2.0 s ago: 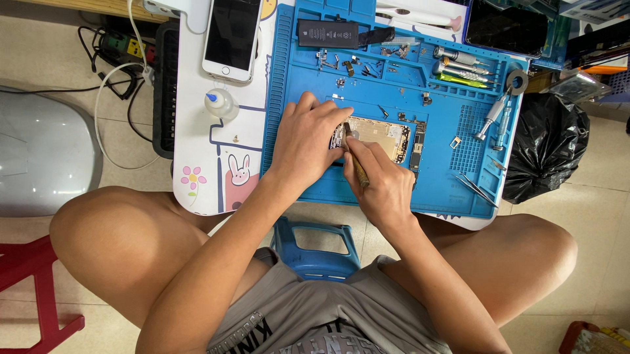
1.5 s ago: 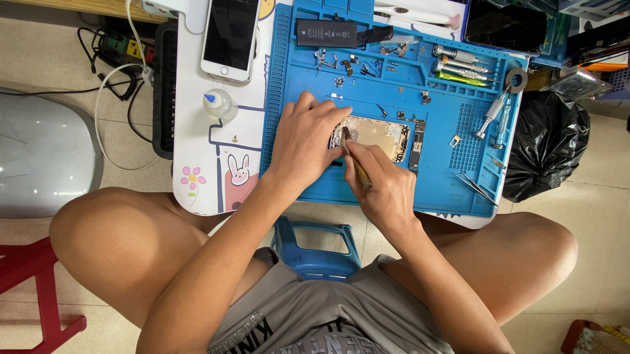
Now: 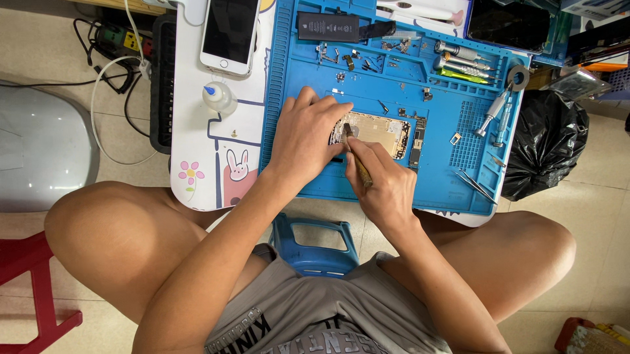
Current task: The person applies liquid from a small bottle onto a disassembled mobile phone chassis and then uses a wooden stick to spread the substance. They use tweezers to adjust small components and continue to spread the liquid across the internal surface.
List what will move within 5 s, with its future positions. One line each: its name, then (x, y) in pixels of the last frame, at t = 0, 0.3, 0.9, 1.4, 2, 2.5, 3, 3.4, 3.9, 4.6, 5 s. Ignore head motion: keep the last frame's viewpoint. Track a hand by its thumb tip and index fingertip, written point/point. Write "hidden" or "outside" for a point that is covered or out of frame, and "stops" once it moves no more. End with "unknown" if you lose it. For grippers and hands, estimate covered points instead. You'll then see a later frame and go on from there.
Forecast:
wooden-handled scraper tool: (357, 156) (357, 156) (354, 158) (354, 163) (355, 160) (354, 160) (368, 151) (391, 143) (380, 151) stops
left hand: (343, 148)/(351, 110) (342, 149)/(351, 109) (340, 147)/(350, 109) (336, 150)/(350, 109) (338, 147)/(350, 109) (337, 146)/(348, 107) (340, 149)/(351, 109) (335, 151)/(350, 108) (330, 148)/(348, 110) stops
right hand: (350, 155)/(345, 143) (350, 154)/(345, 144) (348, 156)/(343, 145) (346, 161)/(342, 151) (347, 157)/(342, 146) (346, 155)/(342, 145) (359, 147)/(352, 136) (378, 135)/(379, 133) (366, 145)/(368, 145) (360, 147)/(363, 148) (360, 147)/(363, 150)

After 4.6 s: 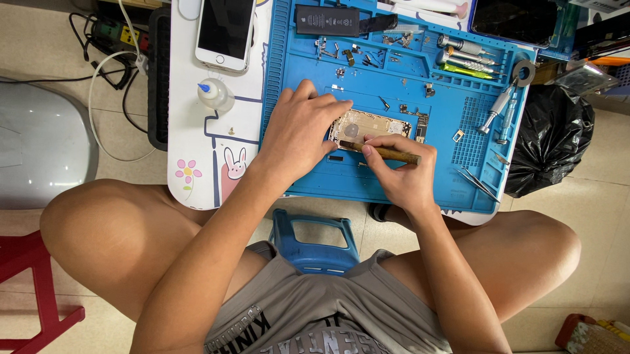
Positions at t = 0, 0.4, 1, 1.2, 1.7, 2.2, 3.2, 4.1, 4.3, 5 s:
wooden-handled scraper tool: (380, 151) (380, 151) (376, 152) (393, 140) (379, 135) (371, 148) (366, 144) (362, 151) (365, 141) (402, 119)
right hand: (362, 144)/(364, 145) (362, 144)/(364, 147) (358, 144)/(362, 146) (377, 135)/(377, 135) (369, 128)/(370, 124) (359, 139)/(357, 137) (358, 137)/(355, 140) (358, 144)/(354, 145) (360, 136)/(355, 137) (386, 115)/(386, 114)

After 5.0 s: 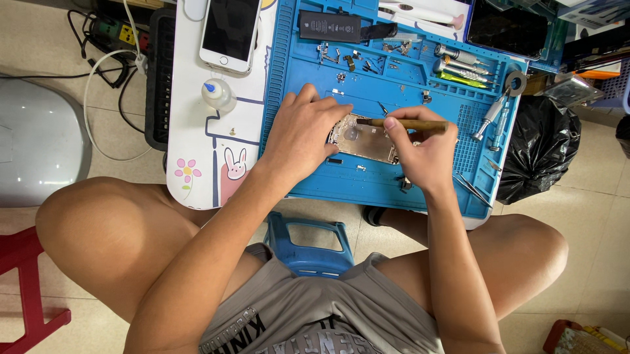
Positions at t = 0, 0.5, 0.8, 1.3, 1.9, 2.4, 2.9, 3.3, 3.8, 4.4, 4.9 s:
wooden-handled scraper tool: (402, 124) (391, 114) (389, 116) (392, 118) (385, 121) (387, 120) (384, 123) (388, 124) (376, 143) (378, 141) (378, 138)
right hand: (387, 120)/(386, 118) (378, 113)/(377, 115) (377, 114)/(376, 115) (377, 115)/(376, 116) (373, 117)/(371, 120) (375, 118)/(372, 118) (373, 120)/(370, 120) (377, 120)/(374, 117) (362, 140)/(361, 137) stops

